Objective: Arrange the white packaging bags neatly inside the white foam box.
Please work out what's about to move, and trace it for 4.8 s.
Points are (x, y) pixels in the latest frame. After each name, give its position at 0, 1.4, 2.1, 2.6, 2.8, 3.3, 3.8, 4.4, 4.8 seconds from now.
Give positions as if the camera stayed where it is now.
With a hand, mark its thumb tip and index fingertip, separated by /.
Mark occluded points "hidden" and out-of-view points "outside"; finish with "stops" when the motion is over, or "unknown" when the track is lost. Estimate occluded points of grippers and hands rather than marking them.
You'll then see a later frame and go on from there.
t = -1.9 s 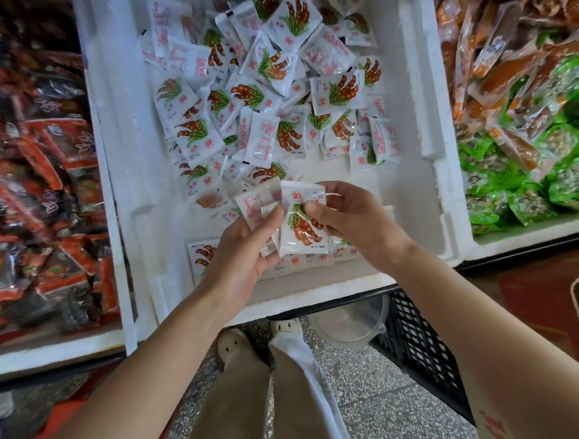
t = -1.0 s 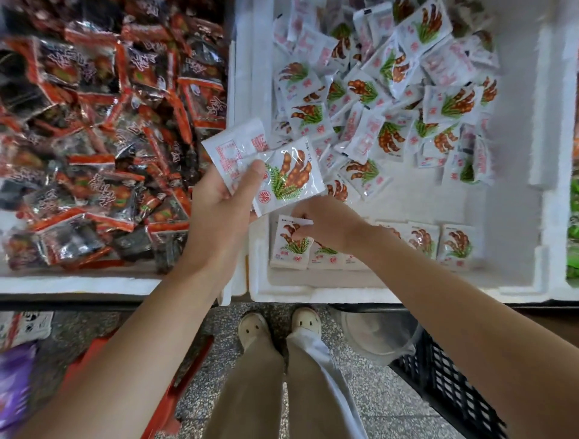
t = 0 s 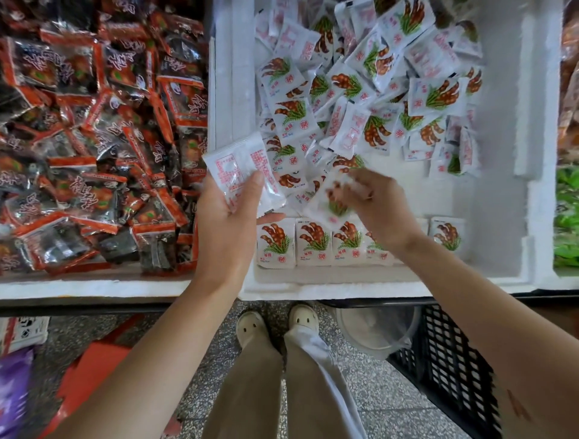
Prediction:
white snack packet: (335, 201) hidden (317, 245) (312, 248) stops
white snack packet: (242, 174) (367, 222) (354, 242) stops
white snack packet: hidden (326, 191) (326, 191) (334, 190) (328, 195) (335, 169) (347, 192) (296, 162) (292, 174)
white snack packet: (347, 164) (347, 164) (347, 164) (347, 164) (351, 170) (417, 166) (376, 192) (324, 168) (320, 183)
left hand: (259, 174)/(253, 154) (370, 227)/(365, 216) (325, 244)/(330, 211) (333, 200)/(336, 165) (329, 198)/(329, 168) (329, 165)/(319, 179) (357, 199)/(353, 190) (323, 176)/(319, 163) (325, 178)/(318, 165)
right hand: (330, 193)/(334, 195) (375, 214)/(383, 222) (352, 224)/(347, 217) (353, 180)/(377, 153) (345, 180)/(369, 155) (438, 158)/(423, 174) (373, 166)/(377, 175) (330, 149)/(354, 102) (351, 147)/(363, 145)

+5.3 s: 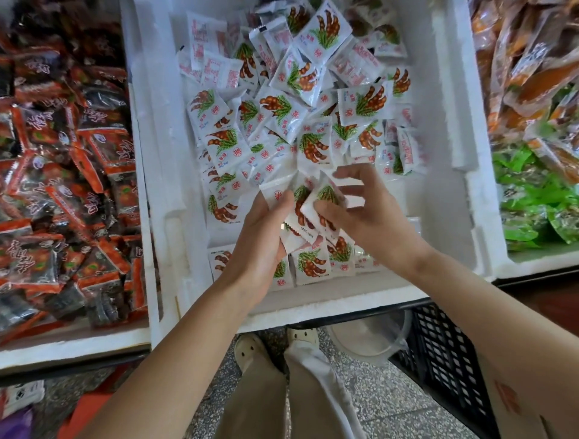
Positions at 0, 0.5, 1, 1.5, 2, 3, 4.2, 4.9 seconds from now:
white snack packet: (276, 194) (276, 201) (268, 203) (271, 204) (274, 203) (298, 198) (323, 221) (329, 225)
white snack packet: (299, 206) (308, 216) (302, 219) (302, 221) (305, 220) (329, 218) (370, 225) (379, 247)
white snack packet: (326, 208) (373, 221) (345, 248) (348, 251) (360, 247) (370, 262) stops
left hand: (294, 187)/(296, 181) (287, 197)/(297, 200) (280, 203)/(288, 203) (282, 202)/(289, 207) (288, 200)/(293, 203) (308, 199)/(316, 203) (338, 219)/(342, 204) (344, 238)/(346, 217)
right hand: (315, 199)/(330, 172) (368, 216)/(375, 218) (344, 245)/(358, 242) (337, 252)/(351, 242) (349, 245)/(360, 222) (405, 220)/(397, 213) (377, 215)/(378, 212) (374, 226)/(370, 212)

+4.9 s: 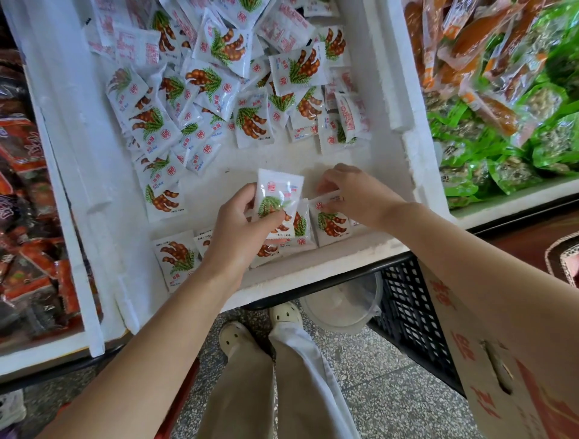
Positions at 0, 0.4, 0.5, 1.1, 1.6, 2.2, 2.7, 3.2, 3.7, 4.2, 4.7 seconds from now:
white snack packet: (278, 203) (310, 204) (316, 208) (361, 196) (362, 204) (338, 205) stops
white snack packet: (252, 120) (252, 120) (252, 120) (252, 120) (252, 120) (259, 115) (261, 126) (281, 154) (165, 194) (95, 200) hidden
white snack packet: hidden hidden hidden (353, 115) (353, 115) (337, 112) (321, 109) (301, 111) (134, 151) (58, 157) (65, 176)
white snack packet: hidden hidden hidden hidden hidden hidden hidden hidden hidden (151, 126) (97, 159)
left hand: (284, 212)/(282, 191) (300, 200)/(289, 180) (309, 194)/(300, 179) (302, 221)/(301, 196) (295, 215)/(297, 192) (269, 121)/(247, 94) (278, 123)/(246, 132) (270, 124)/(281, 134) (161, 169)/(154, 151) (84, 179)/(75, 151) (89, 198)/(78, 167)
right hand: (322, 198)/(318, 184) (316, 212)/(326, 199) (323, 226)/(328, 202) (354, 179)/(347, 173) (361, 179)/(347, 163) (345, 127)/(343, 96) (340, 107)/(343, 77) (311, 122)/(317, 103) (200, 142)/(203, 122) (164, 130)/(176, 129) (124, 167)/(118, 174)

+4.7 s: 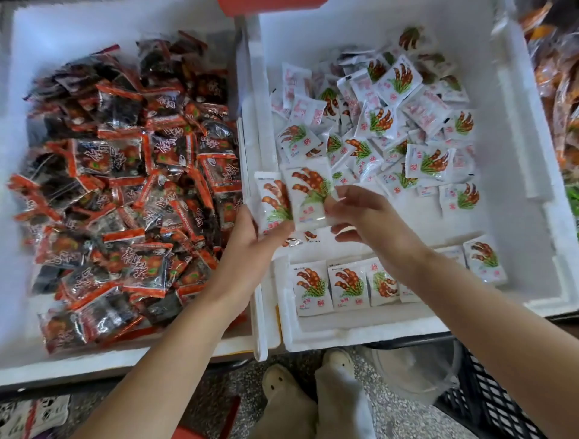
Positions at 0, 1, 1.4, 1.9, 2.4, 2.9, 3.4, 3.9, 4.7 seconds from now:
white snack packet: (274, 201) hidden hidden hidden hidden hidden hidden (327, 218) (362, 256)
white snack packet: (309, 192) (282, 193) (286, 192) (289, 203) (295, 209) (314, 215) (351, 247) (375, 271) (358, 294)
white snack packet: hidden (331, 199) (339, 203) (310, 283) (319, 289) stops
left hand: (291, 221)/(281, 195) (289, 202)/(279, 184) (294, 203)/(283, 190) (298, 211)/(284, 197) (303, 219)/(290, 203) (321, 226)/(310, 212) (354, 256)/(343, 235) (337, 212)/(339, 205) (372, 260)/(358, 244)
right hand: (326, 201)/(325, 205) (310, 207)/(328, 191) (351, 210)/(353, 203) (319, 277)/(333, 293) (323, 276)/(334, 277) (335, 253)/(338, 252) (359, 236)/(353, 250) (371, 256)/(381, 254) (375, 247)/(372, 240)

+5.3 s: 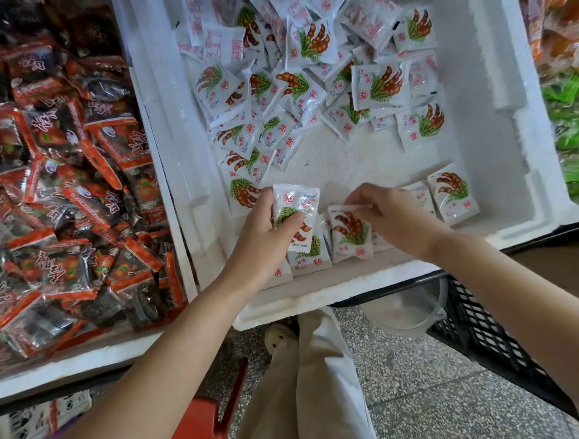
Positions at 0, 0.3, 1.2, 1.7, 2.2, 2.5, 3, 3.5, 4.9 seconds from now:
white snack packet: (297, 215) (307, 217) (384, 197) (381, 223) stops
white snack packet: (349, 233) (344, 233) (384, 230) (345, 235) (341, 241) stops
white snack packet: (381, 85) (381, 85) (381, 85) (381, 85) (381, 85) (378, 90) (405, 109) (375, 116) (391, 164)
white snack packet: (347, 114) (347, 114) (347, 114) (347, 114) (347, 114) (357, 118) (353, 116) (345, 105) (365, 150)
left hand: (301, 212)/(303, 195) (312, 218)/(311, 198) (366, 204)/(357, 187) (345, 240)/(348, 194) (354, 123)/(344, 90) (358, 125)/(340, 99) (354, 98)/(352, 112) (378, 118)/(367, 107) (403, 166)/(391, 154)
right hand: (352, 206)/(343, 207) (343, 205)/(334, 205) (380, 207)/(395, 187) (376, 201)/(371, 198) (399, 101)/(410, 63) (371, 100)/(383, 60) (412, 106)/(413, 122) (417, 121)/(419, 92) (425, 167)/(425, 152)

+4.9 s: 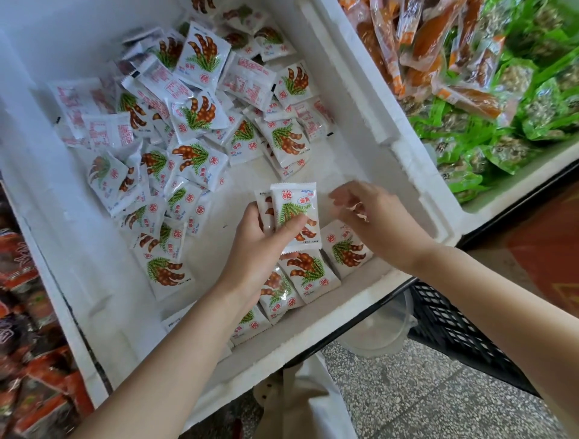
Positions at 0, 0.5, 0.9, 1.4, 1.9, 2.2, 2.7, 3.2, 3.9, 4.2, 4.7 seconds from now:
white snack packet: (296, 215) (359, 195) (375, 219) (374, 232) stops
white snack packet: (265, 210) (282, 231) (296, 238) (305, 221) (327, 169) (323, 172) (304, 171) (269, 181) (242, 189) (228, 188) (119, 232)
white snack packet: (286, 140) (286, 140) (286, 140) (286, 140) (286, 141) (289, 138) (272, 195) (261, 228) (238, 233) (231, 240) (138, 286)
white snack packet: hidden hidden hidden hidden hidden hidden hidden (275, 148) (287, 164) (274, 158) (195, 304)
left hand: (303, 218)/(294, 205) (295, 221)/(295, 215) (307, 232)/(306, 225) (315, 232)/(310, 220) (282, 140)/(266, 147) (290, 131)/(272, 148) (261, 192)/(266, 183) (248, 177)/(261, 179) (236, 196)/(223, 185) (217, 201)/(207, 182) (98, 267)/(103, 225)
right hand: (329, 211)/(328, 194) (353, 185)/(360, 179) (364, 206)/(356, 196) (334, 193)/(328, 185) (328, 155)/(335, 155) (328, 160)/(331, 151) (308, 156)/(305, 161) (262, 172)/(268, 167) (287, 179)/(304, 161) (264, 174)/(277, 169) (189, 302)/(204, 302)

